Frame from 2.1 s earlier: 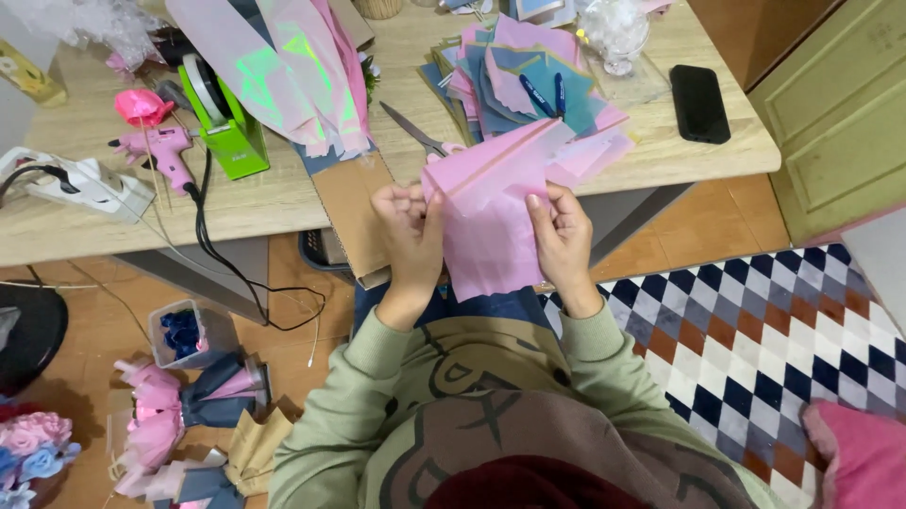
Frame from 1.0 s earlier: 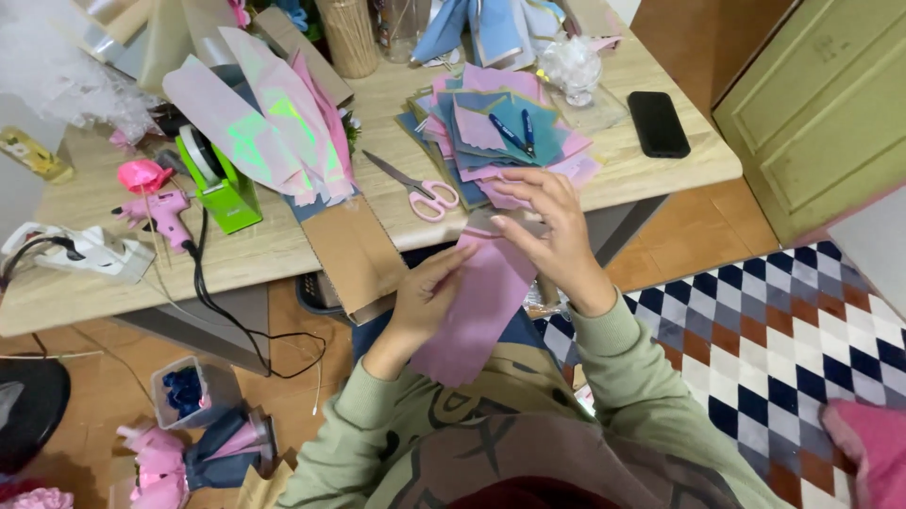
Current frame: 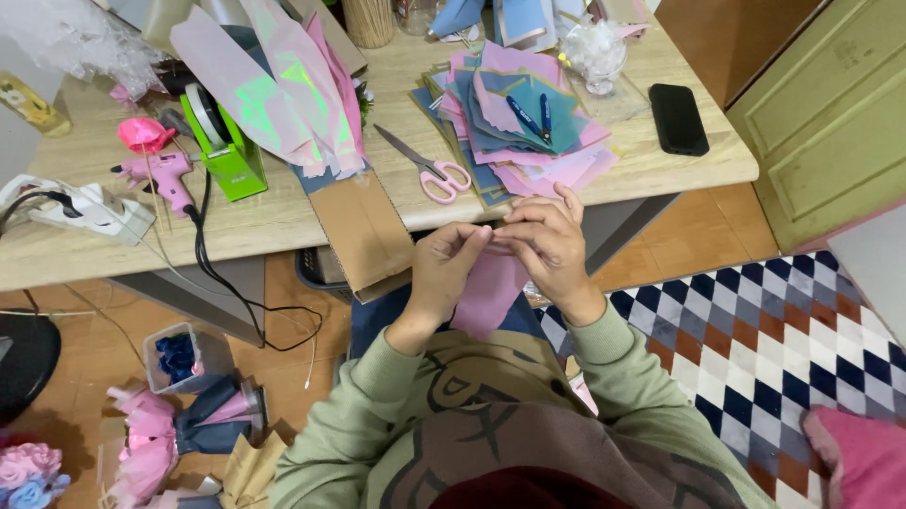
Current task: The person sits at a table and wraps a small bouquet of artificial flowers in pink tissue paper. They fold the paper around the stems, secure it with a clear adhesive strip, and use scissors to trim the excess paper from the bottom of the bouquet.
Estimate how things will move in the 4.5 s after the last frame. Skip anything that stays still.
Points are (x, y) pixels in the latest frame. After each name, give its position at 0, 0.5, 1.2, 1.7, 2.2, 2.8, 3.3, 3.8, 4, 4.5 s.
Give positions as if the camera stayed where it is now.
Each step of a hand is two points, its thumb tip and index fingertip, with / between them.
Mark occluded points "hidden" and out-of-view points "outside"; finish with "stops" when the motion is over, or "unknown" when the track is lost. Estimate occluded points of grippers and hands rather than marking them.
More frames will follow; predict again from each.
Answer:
pink paper sheet with gold stripe: (490, 283) (486, 289) (492, 295) (494, 271) (499, 282) (509, 239) (500, 237) (503, 263) (500, 252) (467, 218)
left hand: (491, 226)/(496, 242) (466, 214)/(474, 226) (479, 236)/(478, 216) (483, 239)/(479, 209) (484, 242)/(483, 213) (557, 314)/(526, 267) (483, 250)/(479, 225) (465, 240)/(455, 216) (449, 234)/(441, 212) (415, 203)/(401, 181)
right hand: (498, 237)/(498, 231) (516, 245)/(514, 241) (490, 235)/(492, 224) (500, 233)/(499, 230) (507, 224)/(508, 229) (526, 217)/(518, 221) (541, 198)/(531, 203) (538, 182)/(527, 188) (541, 168)/(531, 175) outside/(633, 8)

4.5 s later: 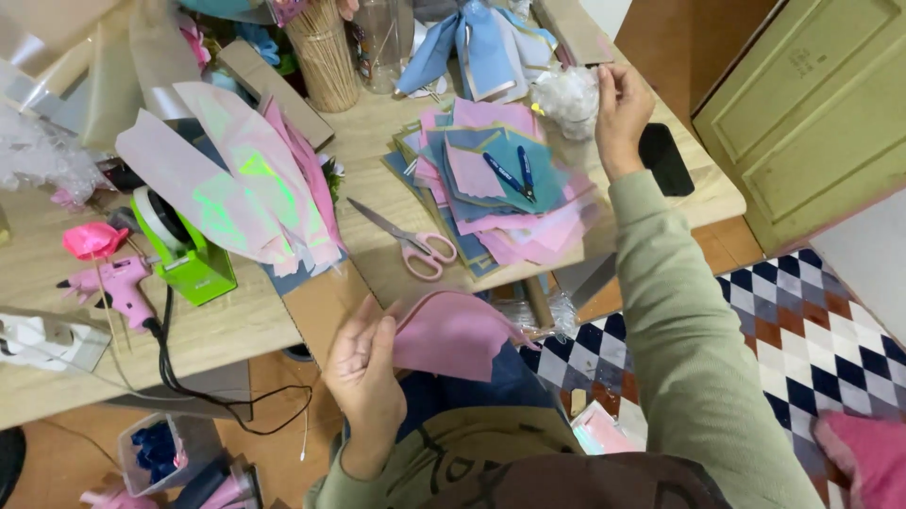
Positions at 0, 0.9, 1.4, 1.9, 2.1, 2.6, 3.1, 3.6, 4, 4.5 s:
pink paper sheet with gold stripe: (449, 334) (438, 301) (430, 297) (365, 285) (337, 261) (365, 247) (381, 224) (380, 209) (378, 216) (423, 191)
stack of pink and blue paper sheets: (495, 181) (495, 181) (495, 181) (495, 181) (495, 181) (507, 163) (511, 168) (500, 174) (508, 163) (516, 155)
small blue-handled cutters: (511, 174) (511, 174) (511, 174) (511, 174) (511, 174) (522, 158) (515, 162) (508, 166) (519, 153) hidden
left hand: (389, 325)/(371, 299) (373, 290)/(359, 272) (364, 278)/(341, 253) (305, 297)/(309, 284) (291, 289)/(297, 284) (308, 241)/(316, 233) (325, 213)/(330, 212) (333, 196)/(337, 196) (332, 203)/(335, 203) (382, 172)/(388, 171)
right hand: (606, 67)/(597, 76) (553, 107)/(573, 57) (452, 292)/(449, 269) (474, 204)/(476, 178) (468, 248)/(477, 174) (503, 190)/(496, 173) (511, 171)/(515, 190) (484, 227)/(480, 186) (512, 190)/(506, 172) (531, 144)/(530, 175)

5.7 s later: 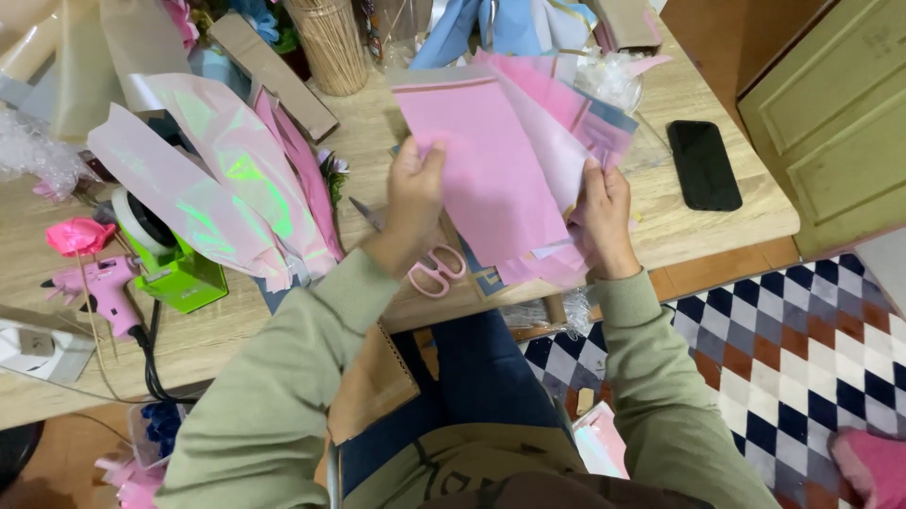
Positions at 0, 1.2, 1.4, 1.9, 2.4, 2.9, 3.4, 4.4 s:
bouquet with pink and blue wrap on cardboard base: (262, 219) (262, 219) (262, 219) (287, 242) (340, 279) (355, 291) (355, 308) (322, 289)
stack of pink and blue paper sheets: (573, 141) (506, 187) stops
left hand: (444, 138)/(448, 134) (428, 250)/(446, 221) (412, 488)/(456, 467) outside (342, 392)/(298, 363) (356, 400)/(325, 375) (381, 376)/(278, 345) (351, 375)/(287, 345)
right hand: (597, 161)/(589, 176) (484, 250)/(487, 219) (449, 303)/(431, 289) (380, 379)/(378, 340) (428, 433)/(426, 375) (379, 395)/(387, 379) (382, 425)/(378, 424) (595, 181)/(590, 188)

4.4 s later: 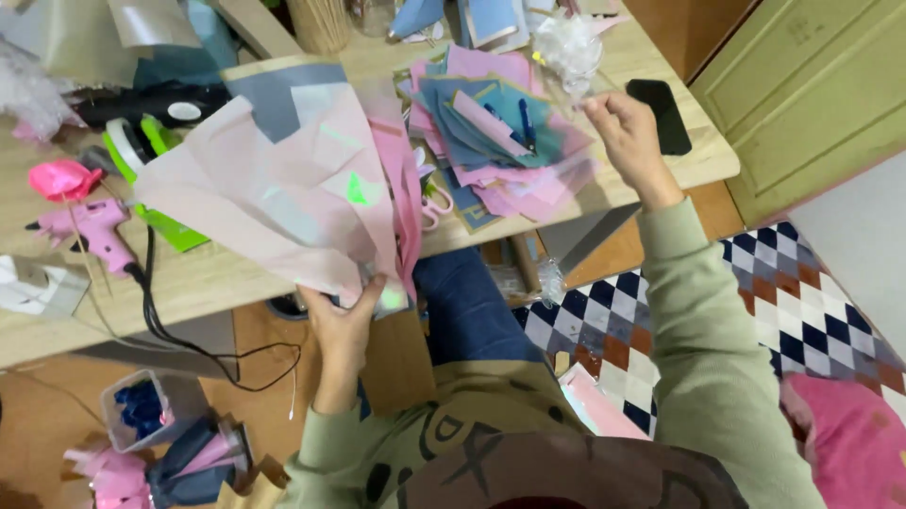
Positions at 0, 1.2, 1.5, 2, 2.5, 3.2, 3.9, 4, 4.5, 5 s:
bouquet with pink and blue wrap on cardboard base: (333, 226) (338, 231) (335, 227) (335, 223) (324, 233) (325, 270) (278, 257) stops
pink-handled scissors: (432, 202) (432, 202) (432, 202) (432, 202) (432, 202) (432, 202) (402, 203) (404, 218) (471, 332) (451, 341)
left hand: (378, 279)/(312, 261) (386, 280)/(328, 271) (385, 278)/(324, 267) (385, 275)/(324, 261) (380, 266)/(324, 259) (387, 322)/(321, 309) (349, 309)/(284, 315) (347, 304)/(283, 311) (348, 301)/(273, 310) (353, 299)/(262, 312)
right hand: (586, 101)/(580, 113) (596, 7)/(611, 25) (597, 5)/(630, 1) outside (461, 202)/(456, 180) (437, 255)/(434, 245) (419, 231)/(438, 210) (418, 251)/(439, 234) (501, 381)/(497, 357) (478, 384)/(472, 358)

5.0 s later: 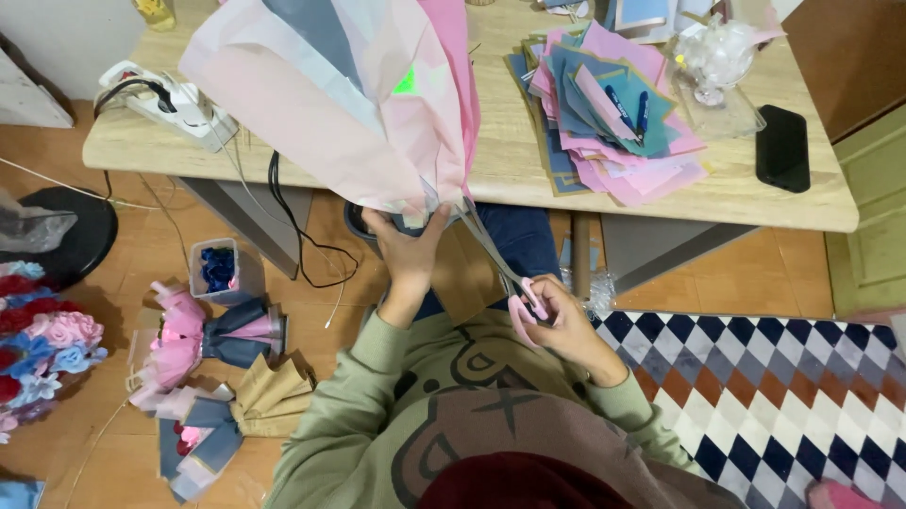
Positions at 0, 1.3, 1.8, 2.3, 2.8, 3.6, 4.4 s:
bouquet with pink and blue wrap on cardboard base: (389, 148) (383, 141) (388, 144) (444, 140) (478, 126) (465, 137) (464, 137)
left hand: (447, 202)/(370, 190) (442, 207)/(383, 203) (451, 209)/(384, 203) (461, 215)/(407, 189) (483, 222)/(435, 184) (474, 223)/(430, 192) (475, 229)/(432, 195)
right hand: (521, 326)/(523, 301) (510, 329)/(523, 310) (505, 328)/(521, 309) (509, 316)/(518, 298) (506, 314)/(508, 298) (533, 344)/(538, 324) (509, 341)/(526, 321)

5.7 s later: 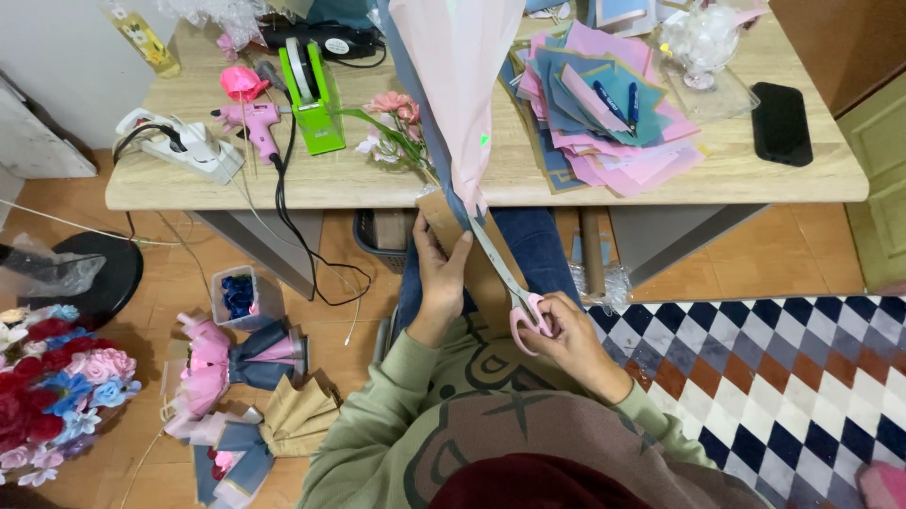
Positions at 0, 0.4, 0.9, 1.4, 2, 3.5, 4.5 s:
bouquet with pink and blue wrap on cardboard base: (456, 146) (449, 144) (426, 147) (431, 148) (433, 146) (456, 158) (481, 182)
pink-handled scissors: (515, 290) (515, 290) (507, 187) (498, 178) (498, 178) (498, 178) hidden
left hand: (469, 233)/(424, 205) (462, 230)/(420, 204) (441, 220)/(402, 203) (437, 218)/(400, 203) (448, 223)/(400, 202) (459, 242)/(411, 207) (458, 129)/(445, 139)
right hand: (517, 336)/(539, 321) (521, 337)/(538, 317) (520, 213)/(539, 198) (439, 217)/(440, 192) (449, 200)/(444, 197) (501, 183)/(567, 131) (509, 170)/(563, 113)

